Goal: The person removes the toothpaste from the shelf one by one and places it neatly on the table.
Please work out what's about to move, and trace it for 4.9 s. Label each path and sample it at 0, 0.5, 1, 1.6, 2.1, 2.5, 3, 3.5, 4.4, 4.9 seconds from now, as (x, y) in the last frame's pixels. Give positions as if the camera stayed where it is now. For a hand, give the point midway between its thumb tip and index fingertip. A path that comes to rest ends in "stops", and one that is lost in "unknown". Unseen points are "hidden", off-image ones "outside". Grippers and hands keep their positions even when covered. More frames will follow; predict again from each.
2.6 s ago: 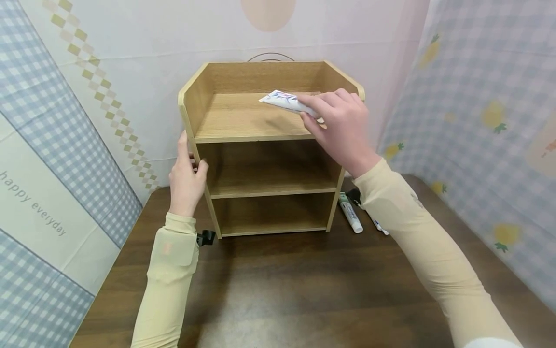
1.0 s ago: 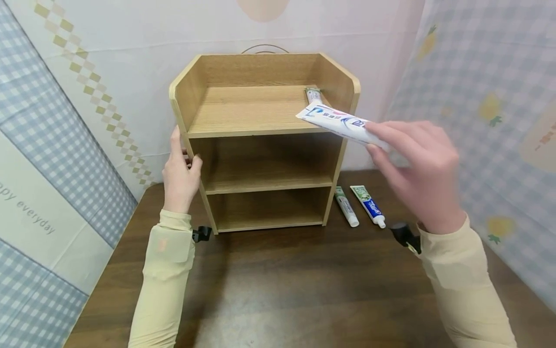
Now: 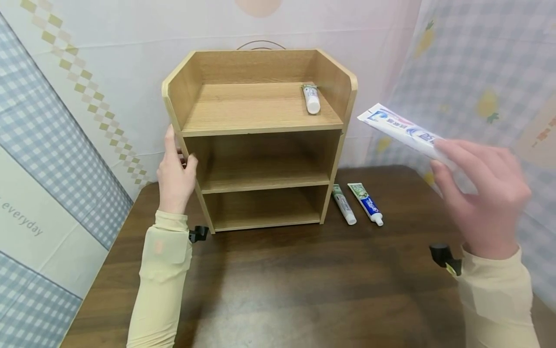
white toothpaste tube with blue lettering: (414, 136) (420, 147) (423, 154) (427, 165) (422, 172) (404, 189) (396, 191) (395, 200) (390, 197) (386, 200)
right hand: (440, 148) (443, 159) (447, 166) (449, 177) (441, 180) (420, 192) (409, 193) (403, 197) (397, 199) (392, 208)

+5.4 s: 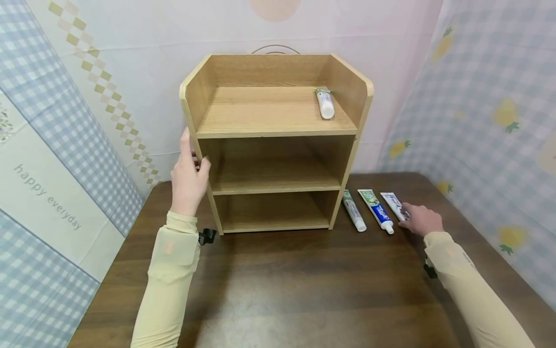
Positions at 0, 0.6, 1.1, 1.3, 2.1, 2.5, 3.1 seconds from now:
right hand: (402, 218) (405, 206) (393, 187) (391, 186) (384, 185) (368, 174) (332, 121)

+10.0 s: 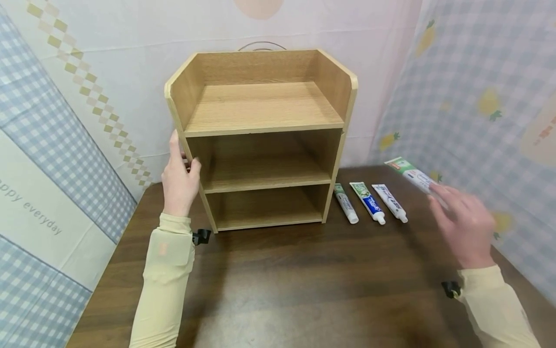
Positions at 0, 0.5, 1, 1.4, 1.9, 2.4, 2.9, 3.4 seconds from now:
white toothpaste tube with green end: (417, 179) (419, 186) (421, 192) (417, 195) (413, 195) (410, 197) stops
right hand: (432, 190) (432, 192) (431, 196) (426, 197) (419, 195) (418, 202) (416, 204) (415, 206)

